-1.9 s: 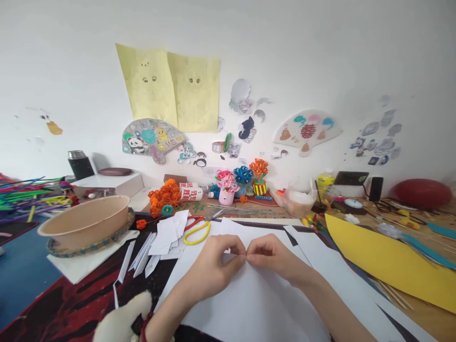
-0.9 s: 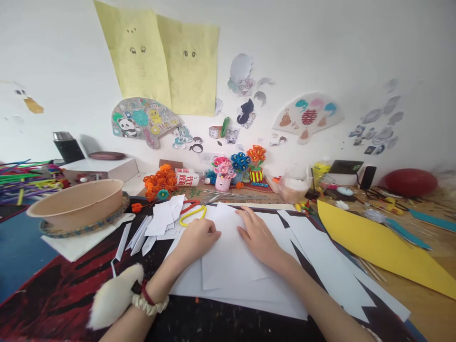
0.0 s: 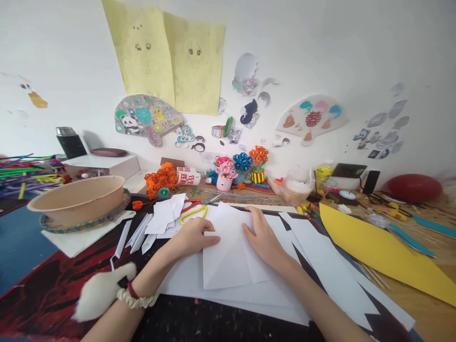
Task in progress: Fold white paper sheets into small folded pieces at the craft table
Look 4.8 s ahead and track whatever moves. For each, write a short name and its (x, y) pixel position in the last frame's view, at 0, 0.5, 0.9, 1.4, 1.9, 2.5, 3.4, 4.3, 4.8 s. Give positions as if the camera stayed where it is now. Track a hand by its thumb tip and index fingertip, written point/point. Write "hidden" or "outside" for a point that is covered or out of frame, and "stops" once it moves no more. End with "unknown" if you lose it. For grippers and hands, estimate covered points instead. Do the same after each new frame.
white folding paper: (228, 252) (226, 246) (224, 243) (223, 243) (225, 236) (225, 239) (220, 239) (227, 216) (239, 217)
left hand: (219, 238)/(213, 241) (213, 234)/(204, 240) (212, 238)/(202, 241) (212, 240)/(201, 242) (216, 232)/(202, 241) (213, 244)/(198, 254) (207, 243)/(189, 250) (222, 215)/(219, 215) (218, 228)/(239, 216)
right hand: (248, 224)/(246, 208) (241, 231)/(240, 217) (242, 231)/(239, 219) (242, 231)/(239, 219) (246, 228)/(240, 221) (245, 230)/(241, 221) (246, 228)/(241, 220) (240, 223)/(240, 233) (246, 218)/(235, 220)

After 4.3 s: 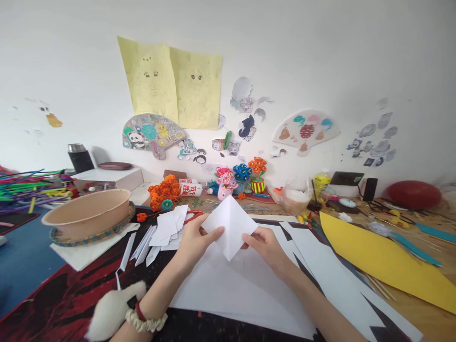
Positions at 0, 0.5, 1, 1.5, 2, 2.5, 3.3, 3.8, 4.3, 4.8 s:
white folding paper: (229, 226) (241, 227) (244, 224) (240, 232) (235, 245) (234, 248) (235, 250) (235, 251) (235, 251) (240, 249)
left hand: (225, 225)/(221, 226) (220, 239)/(240, 226) (220, 251)/(250, 234) (239, 235)/(238, 234) (236, 227)/(229, 247) (233, 225)/(231, 245) (233, 226)/(233, 244) (233, 226)/(232, 246) (232, 227)/(234, 241) (243, 233)/(243, 245)
right hand: (241, 233)/(242, 243) (247, 228)/(237, 231) (252, 224)/(242, 219) (238, 238)/(234, 234) (243, 235)/(247, 247) (243, 235)/(247, 251) (247, 230)/(249, 248) (248, 231)/(248, 250) (247, 233)/(250, 254) (251, 227)/(256, 250)

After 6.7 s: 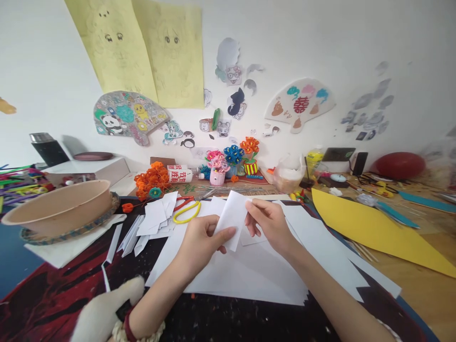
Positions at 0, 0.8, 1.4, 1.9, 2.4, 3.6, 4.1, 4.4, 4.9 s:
white folding paper: (232, 220) (228, 226) (226, 238) (226, 243) (230, 230) (225, 227) (232, 244) (230, 244) (232, 249)
left hand: (237, 228)/(233, 238) (234, 221)/(228, 232) (225, 215)/(219, 227) (217, 210)/(214, 223) (225, 215)/(217, 238) (212, 223)/(213, 235) (224, 229)/(227, 232) (224, 231)/(227, 234) (223, 240)/(226, 245)
right hand: (245, 203)/(248, 223) (232, 229)/(245, 247) (231, 240)/(247, 256) (230, 245)/(247, 259) (234, 231)/(249, 249) (233, 220)/(239, 228) (229, 231)/(232, 243) (232, 228)/(231, 236) (233, 231)/(235, 241)

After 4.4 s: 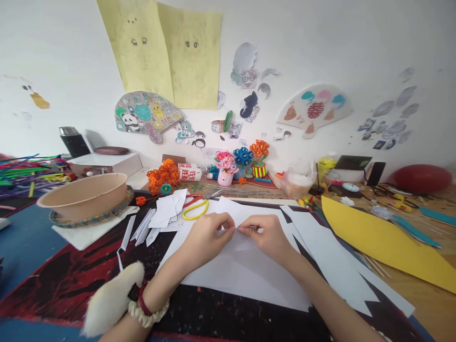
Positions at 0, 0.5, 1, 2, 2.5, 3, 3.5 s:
white folding paper: (237, 242) (239, 247) (239, 225) (237, 249) (216, 220) (228, 231) (237, 234)
left hand: (232, 229)/(234, 233) (230, 238)/(234, 243) (218, 214)/(222, 220) (223, 220)/(227, 228) (201, 202)/(204, 208) (224, 224)/(228, 221) (226, 231)/(231, 228)
right hand: (239, 228)/(238, 235) (241, 230)/(242, 240) (256, 215)/(258, 222) (247, 238)/(251, 248) (255, 231)/(254, 240) (243, 226)/(237, 218) (251, 229)/(243, 229)

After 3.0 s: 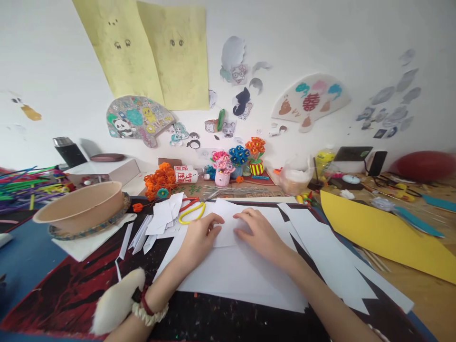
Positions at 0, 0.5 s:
right hand: (239, 228)/(233, 221) (247, 231)/(239, 232)

